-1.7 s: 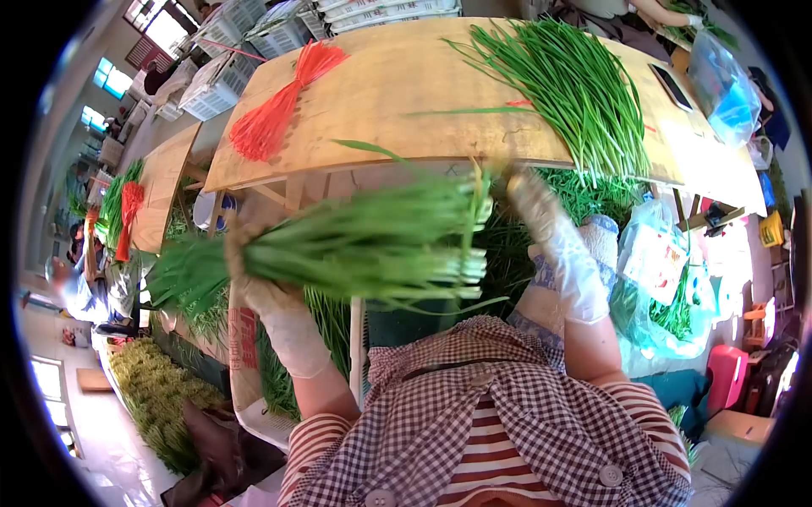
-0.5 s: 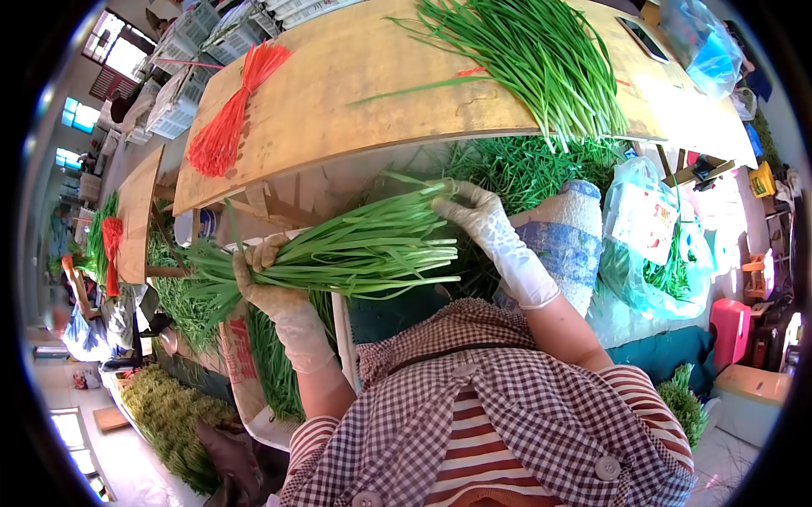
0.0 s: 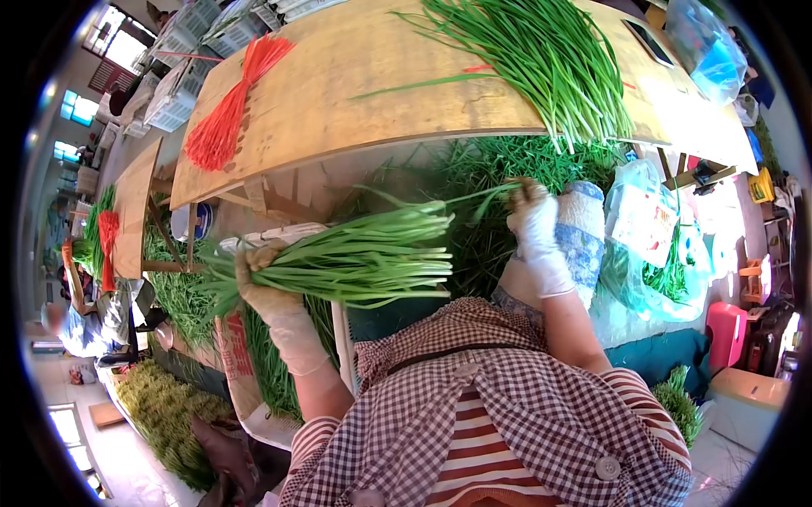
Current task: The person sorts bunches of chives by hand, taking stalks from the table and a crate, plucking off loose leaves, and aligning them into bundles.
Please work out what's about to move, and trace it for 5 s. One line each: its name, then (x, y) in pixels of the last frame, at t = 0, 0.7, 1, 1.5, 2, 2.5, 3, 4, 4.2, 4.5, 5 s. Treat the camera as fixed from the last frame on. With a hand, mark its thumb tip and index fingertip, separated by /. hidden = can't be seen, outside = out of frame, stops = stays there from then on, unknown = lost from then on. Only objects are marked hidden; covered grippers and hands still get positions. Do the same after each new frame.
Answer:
bunch of green chives: (340, 260) (329, 256) (343, 248) (338, 251) (332, 250) (340, 242) (329, 237) (333, 238) (329, 239) (311, 238) (319, 245)
left hand: (237, 254)/(249, 269) (224, 260)/(239, 275) (236, 259)/(248, 275) (245, 256)/(253, 267) (233, 261)/(245, 272) (243, 250)/(257, 261) (222, 266)/(236, 276) (231, 254)/(245, 266) (232, 254)/(246, 265) (212, 267)/(226, 276) (212, 272)/(229, 280)
right hand: (508, 185)/(506, 178) (511, 176)/(506, 168) (431, 212)/(428, 216) (472, 200)/(467, 173) (523, 167)/(522, 157) (445, 220)/(453, 219) (433, 218)/(433, 207) (423, 239)/(406, 225) (434, 224)/(422, 225) (492, 209)/(492, 193) (448, 261)/(449, 255)

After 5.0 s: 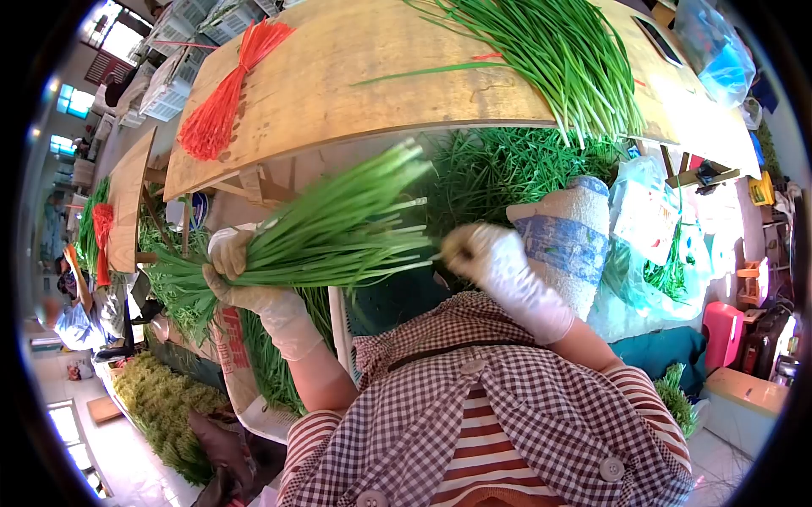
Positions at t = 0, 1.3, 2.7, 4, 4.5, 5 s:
bunch of green chives: (317, 238) (310, 257) (304, 252) (300, 247) (290, 247) (302, 248)
left hand: (206, 268)/(223, 276) (231, 276)/(244, 257) (186, 262)/(208, 275) (186, 270)/(210, 281) (182, 277)/(201, 287) (197, 260)/(217, 275)
right hand: (452, 256)/(453, 249) (426, 251)/(408, 243) (505, 206)/(509, 197) (398, 278)/(403, 257) (479, 218)/(479, 220) (400, 273)/(386, 238)

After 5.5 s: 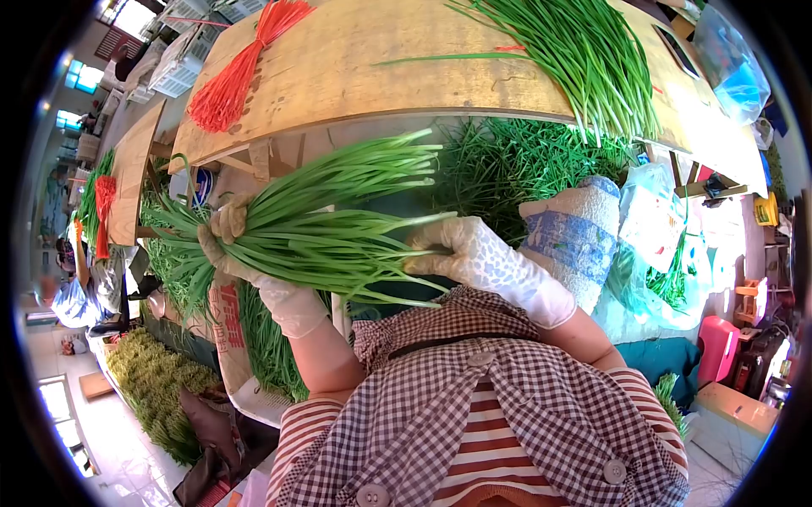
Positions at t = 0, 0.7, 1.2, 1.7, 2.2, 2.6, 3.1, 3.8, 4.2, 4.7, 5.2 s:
bunch of green chives: (315, 226) (313, 219) (295, 224) (296, 220) (301, 223) (309, 227) (318, 225) (317, 231) (331, 230) (328, 231) (333, 221)
left hand: (200, 226)/(221, 243) (203, 227)/(225, 242) (189, 234)/(203, 247) (187, 237)/(200, 244) (186, 242)/(205, 255) (193, 244)/(210, 255) (202, 229)/(218, 247) (193, 230)/(211, 246) (212, 211)/(227, 232) (213, 208)/(226, 229) (220, 207)/(234, 225)
right hand: (416, 268)/(414, 253) (413, 237)/(385, 221) (438, 263)/(421, 260) (443, 254)/(433, 242) (400, 274)/(403, 261) (456, 200)/(454, 171) (488, 158)/(488, 151) (530, 156)/(527, 153) (436, 208)/(434, 192) (509, 177)/(502, 171) (426, 194)/(435, 165)

